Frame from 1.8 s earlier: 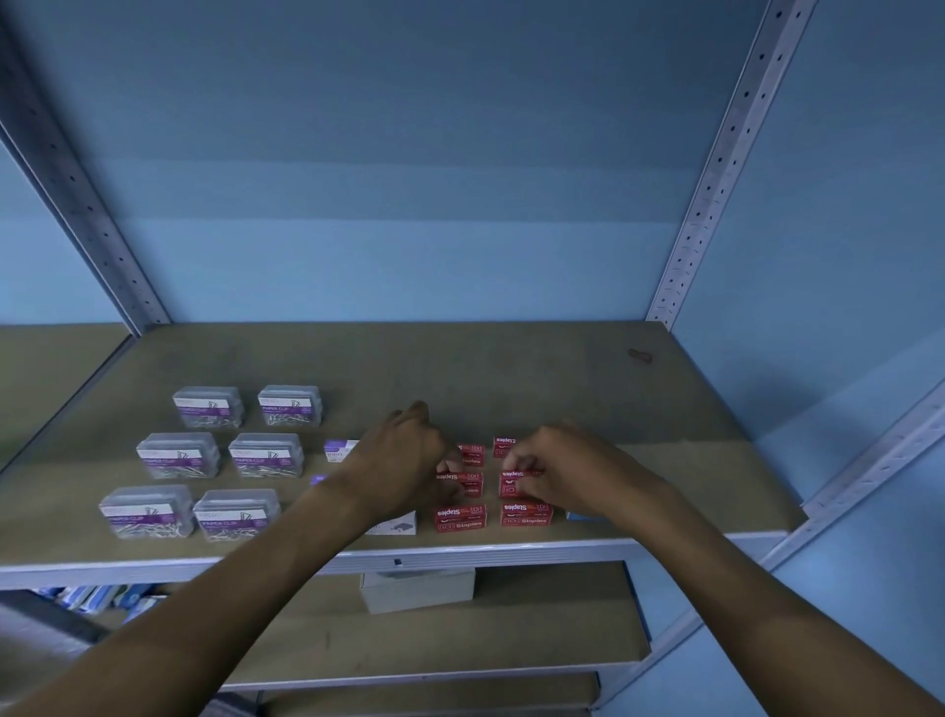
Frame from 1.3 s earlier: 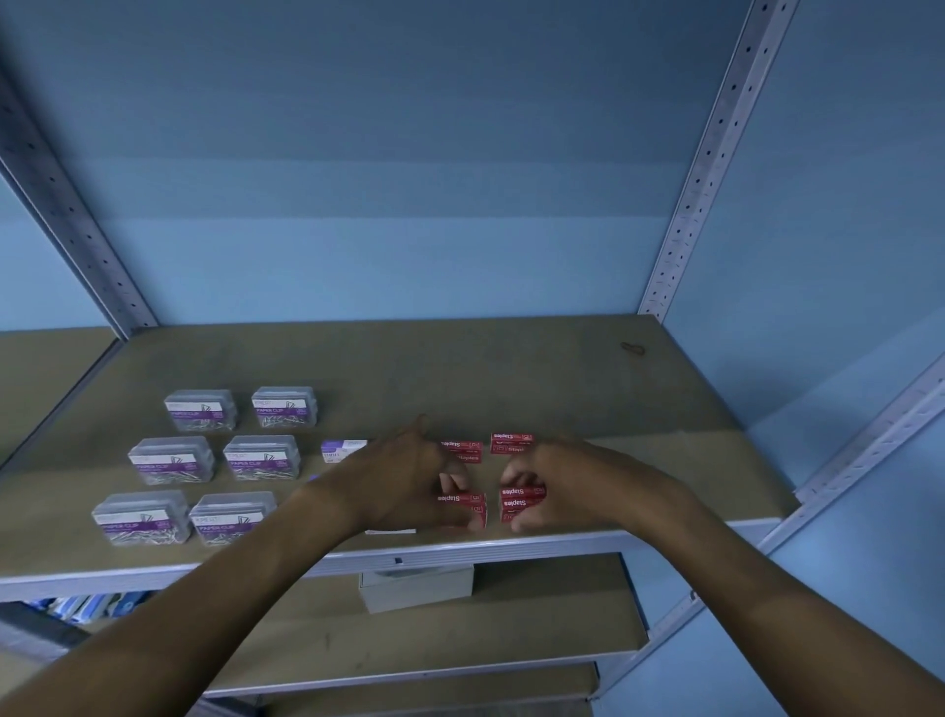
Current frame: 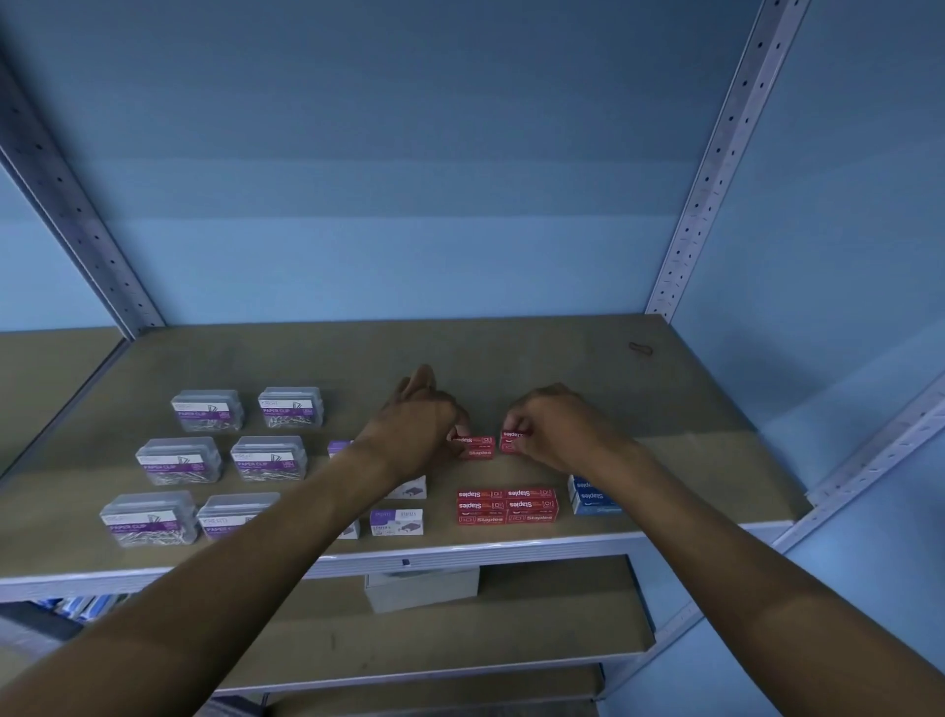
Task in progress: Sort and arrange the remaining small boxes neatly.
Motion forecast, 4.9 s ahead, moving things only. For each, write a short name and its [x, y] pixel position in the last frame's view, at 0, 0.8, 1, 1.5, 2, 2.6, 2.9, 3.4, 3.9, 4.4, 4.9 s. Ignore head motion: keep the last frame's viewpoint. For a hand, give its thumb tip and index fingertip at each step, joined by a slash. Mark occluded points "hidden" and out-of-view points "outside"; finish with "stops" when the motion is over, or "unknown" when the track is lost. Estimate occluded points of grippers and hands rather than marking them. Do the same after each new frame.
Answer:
red staple box: [474, 446] [481, 487] stops
red staple box: [512, 442] [520, 485] [525, 485] hidden hidden hidden hidden hidden hidden hidden hidden
small purple and white box: [340, 448] [340, 448] [340, 448] [340, 448] [340, 448] [340, 448] [340, 448] [340, 448] [340, 448] [353, 453] [360, 452]
small purple and white box: [327, 484] [327, 484] [327, 484] [332, 488] [336, 491] [329, 510] [328, 509] [347, 506] stops
small purple and white box: [409, 488] [409, 488] [409, 488] [409, 488] [397, 486] [392, 507] [401, 506] stops
left hand: [473, 444]/[469, 435] [482, 480]/[470, 486] [490, 521]/[480, 491] [403, 472]/[411, 442] [334, 487]/[346, 470] [326, 485]/[329, 498] [340, 528]/[345, 499] [362, 520]/[367, 490] [358, 469]/[362, 441] [350, 443]/[358, 425] [358, 442]/[367, 428]
right hand: [512, 440]/[505, 438] [513, 480]/[502, 478] [515, 534]/[504, 490] [482, 491]/[473, 437] [401, 481]/[385, 469] [404, 489]/[388, 499] [398, 527]/[399, 516] [406, 520]/[404, 514] [381, 470]/[385, 433] [410, 448]/[391, 428] [406, 443]/[392, 441]

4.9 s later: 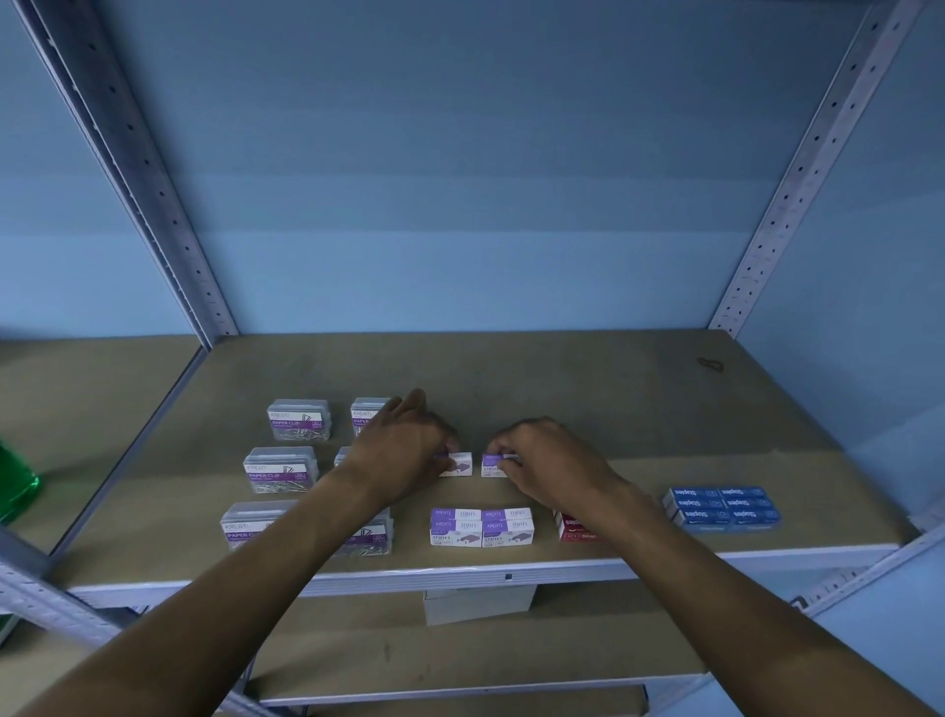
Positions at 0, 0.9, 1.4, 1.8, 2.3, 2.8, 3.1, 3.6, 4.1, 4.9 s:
small purple and white box: [456, 464] [465, 504] [458, 504] [461, 503] hidden hidden hidden hidden hidden [448, 504]
small purple and white box: [498, 466] [500, 504] [504, 505] [503, 502] hidden hidden hidden hidden hidden hidden
clear paper clip case: [281, 469] [281, 469] [281, 469] [281, 469] [281, 469] [288, 469] [281, 490] [274, 501] [297, 500] [294, 495]
clear paper clip case: [343, 457] [343, 457] [343, 457] [343, 457] [343, 457] [361, 468] [356, 483] [356, 496] stops
clear paper clip case: [251, 522] [251, 522] [251, 522] [251, 522] [251, 522] [251, 522] [251, 522] [266, 534] [289, 529] [289, 529]
clear paper clip case: [366, 535] [366, 535] [366, 535] [366, 535] [366, 535] [366, 535] [366, 535] [344, 532] [350, 530] [360, 529]
left hand: [457, 454]/[461, 440] [462, 498]/[467, 496] [470, 533]/[472, 507] [471, 529]/[460, 510] [329, 475]/[338, 438] [291, 469]/[312, 439] [286, 491]/[313, 467] [287, 535]/[318, 473] [309, 545]/[318, 486] [288, 437]/[294, 391]
right hand: [502, 456]/[485, 454] [513, 499]/[492, 505] [491, 548]/[491, 516] [502, 535]/[503, 515] [391, 480]/[386, 424] [367, 471]/[361, 438] [366, 482]/[354, 462] [337, 519]/[350, 480] [351, 539]/[345, 475] [355, 437]/[362, 381]

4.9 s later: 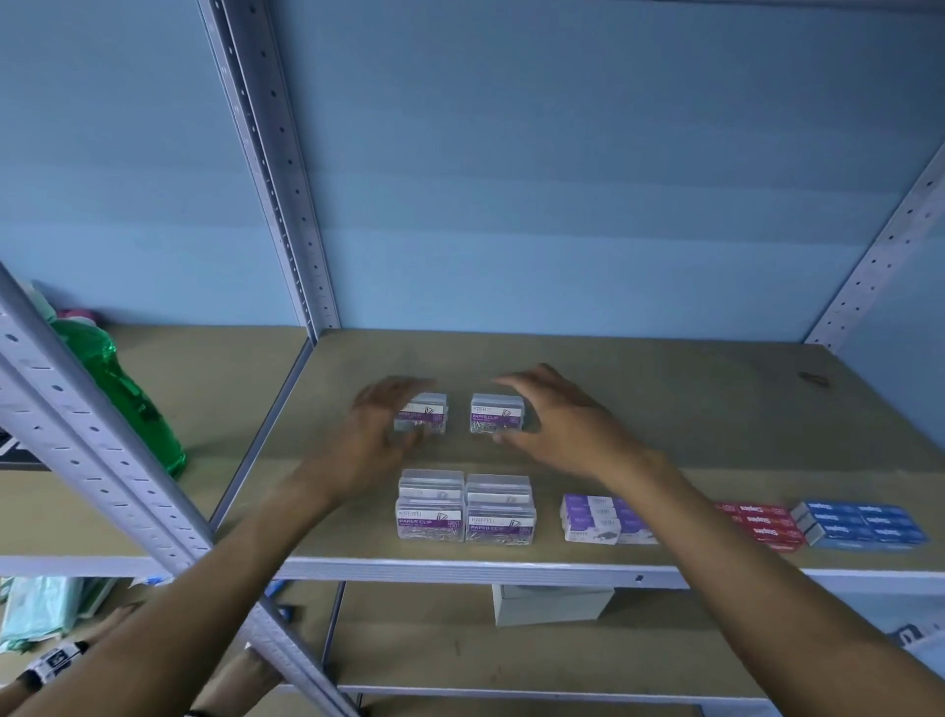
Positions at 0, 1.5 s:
clear paper clip case: [422, 412] [443, 469]
clear paper clip case: [496, 412] [490, 469]
left hand: [427, 427]/[430, 383] [434, 465]/[454, 438]
right hand: [494, 431]/[495, 377] [504, 460]/[475, 438]

